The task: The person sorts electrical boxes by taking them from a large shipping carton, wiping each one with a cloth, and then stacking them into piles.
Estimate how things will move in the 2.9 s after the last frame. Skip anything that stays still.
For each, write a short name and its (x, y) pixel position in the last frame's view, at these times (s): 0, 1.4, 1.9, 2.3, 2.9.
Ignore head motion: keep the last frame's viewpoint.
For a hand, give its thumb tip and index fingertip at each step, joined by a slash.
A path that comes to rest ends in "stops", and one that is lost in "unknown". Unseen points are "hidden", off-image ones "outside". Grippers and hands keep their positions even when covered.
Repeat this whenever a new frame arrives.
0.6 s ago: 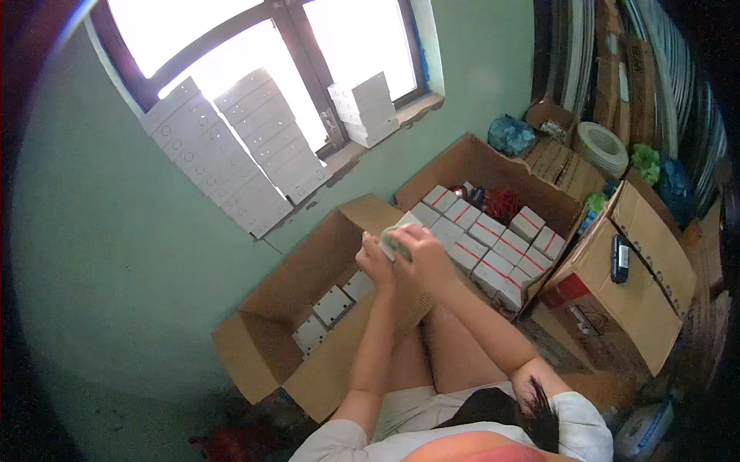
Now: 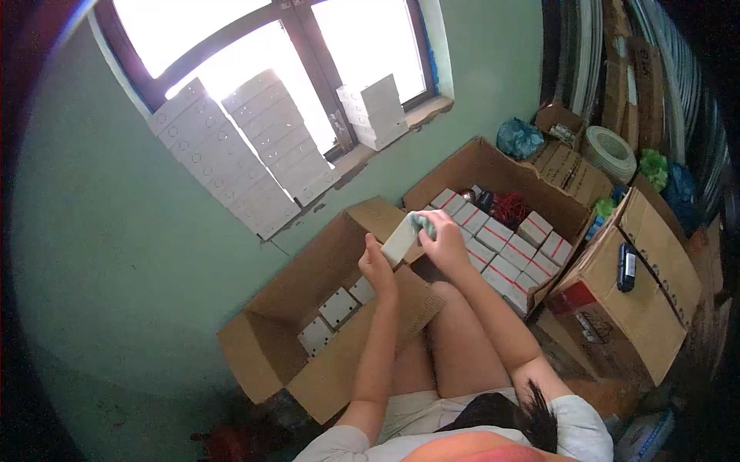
white electrical box: (401, 239) (395, 260) (377, 257) (382, 261) (395, 251)
gray-green wiping cloth: (424, 225) (382, 270) (404, 243) (406, 245) hidden
left hand: (363, 238)/(383, 255) (346, 252)/(365, 270) (336, 248)/(353, 269) (341, 251)/(358, 269) (346, 242)/(364, 264)
right hand: (421, 231)/(418, 215) (385, 278)/(380, 258) (407, 251)/(399, 235) (410, 257)/(400, 238) (397, 273)/(386, 254)

